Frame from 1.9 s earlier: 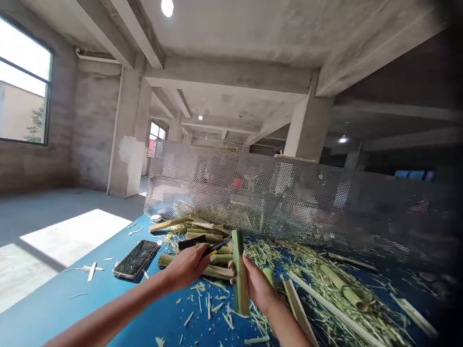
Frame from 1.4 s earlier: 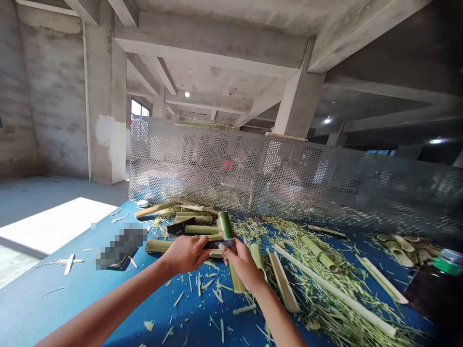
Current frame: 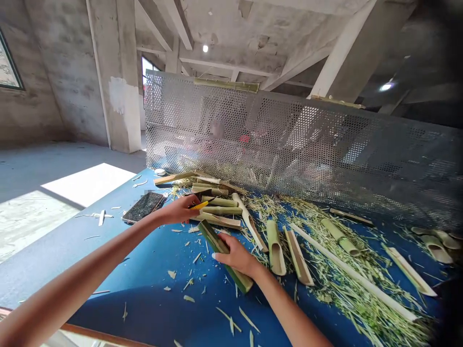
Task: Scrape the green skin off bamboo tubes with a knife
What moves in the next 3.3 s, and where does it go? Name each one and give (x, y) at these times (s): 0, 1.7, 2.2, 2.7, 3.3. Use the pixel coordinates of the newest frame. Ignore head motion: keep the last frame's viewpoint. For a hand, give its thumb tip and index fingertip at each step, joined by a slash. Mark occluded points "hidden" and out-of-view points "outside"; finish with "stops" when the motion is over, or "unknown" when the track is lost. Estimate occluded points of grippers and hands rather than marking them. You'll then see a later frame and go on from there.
split green bamboo piece: (225, 256) hidden hidden hidden (210, 275)
yellow and black utility knife: (197, 206) (229, 250) (232, 247) (240, 244) (270, 263)
right hand: (213, 256)/(210, 242) (221, 244)/(230, 254) (222, 243)/(232, 255) (232, 236)/(240, 246) (265, 264)/(267, 263)

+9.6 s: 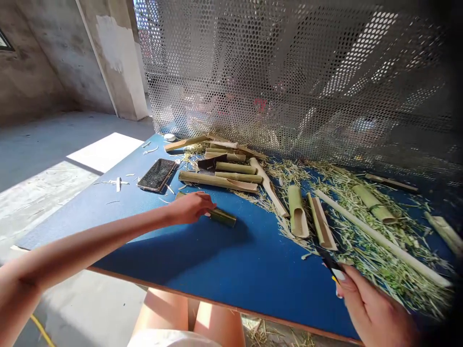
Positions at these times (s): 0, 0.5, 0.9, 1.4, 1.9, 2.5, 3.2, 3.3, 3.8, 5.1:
split green bamboo piece: (208, 210) (219, 231) (221, 234) (221, 234) (221, 235) (218, 226) (221, 231) (222, 231) (223, 219) (222, 229)
yellow and black utility knife: (308, 265) (257, 237) (242, 222) (250, 220) (257, 233) (263, 196) (195, 227) (197, 225) (200, 223) (205, 225)
left hand: (210, 214)/(218, 215) (226, 203)/(226, 207) (222, 204)/(223, 206) (222, 204)/(223, 206) (222, 204)/(223, 206) (247, 226)/(254, 205) (192, 231)/(191, 228) (194, 229)/(193, 225) (193, 224)/(213, 218) (201, 217)/(219, 211)

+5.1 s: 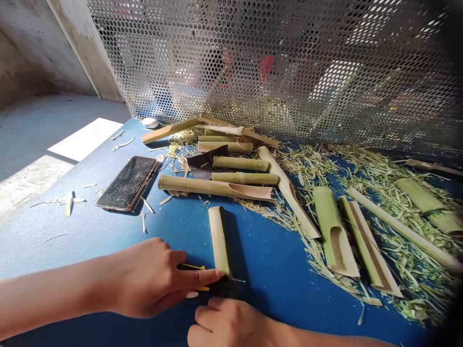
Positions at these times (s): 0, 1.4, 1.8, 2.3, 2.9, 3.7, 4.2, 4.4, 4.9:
split green bamboo piece: (222, 261) (223, 261) (222, 261) (220, 258) (220, 261) (222, 261) (222, 264) (221, 276) (226, 268)
yellow and black utility knife: (194, 277) (188, 223) (191, 244) (186, 216) (178, 210) (187, 252) (184, 258) (159, 206) (111, 248)
left hand: (187, 260)/(216, 246) (192, 242)/(215, 229) (193, 244)/(216, 231) (189, 227)/(210, 214) (178, 213)/(195, 197) (188, 262)/(183, 254) (184, 265)/(176, 261) (167, 215)/(154, 212) (118, 267)/(96, 261)
right hand: outside outside outside (192, 344)/outside outside outside outside (237, 253)/(209, 250) (233, 275)/(243, 266)

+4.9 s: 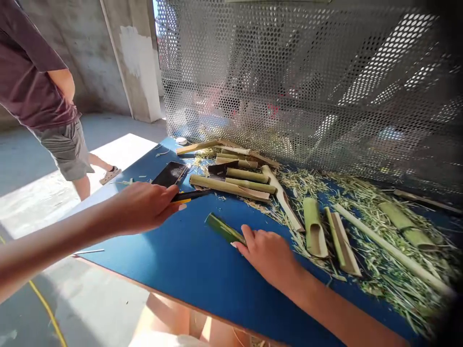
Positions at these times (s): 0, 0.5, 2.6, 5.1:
split green bamboo piece: (233, 237) (234, 252) (226, 251) hidden
yellow and black utility knife: (177, 198) (211, 250) (214, 226) (200, 197)
left hand: (182, 205)/(167, 205) (216, 256)/(234, 253) (211, 223)/(233, 228) (200, 207)/(217, 199)
right hand: (237, 242)/(245, 237) (191, 336)/(178, 287) (191, 300)/(179, 281) unknown

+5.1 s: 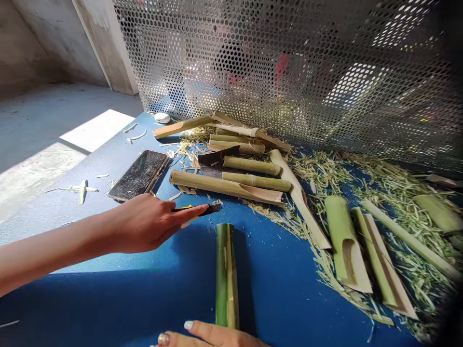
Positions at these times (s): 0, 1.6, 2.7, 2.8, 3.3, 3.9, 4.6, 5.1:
split green bamboo piece: hidden (229, 278) (235, 286) (232, 289) (235, 283) (231, 271) (249, 231) (264, 206)
yellow and black utility knife: (182, 212) (200, 248) (201, 231) (202, 239) (196, 208) (197, 199) (199, 197) (225, 228)
left hand: (183, 228)/(210, 212) (210, 263)/(216, 237) (208, 248)/(209, 237) (209, 243)/(211, 233) (205, 221)/(207, 215) (198, 204)/(203, 192) (200, 209)/(204, 187) (230, 243)/(234, 219)

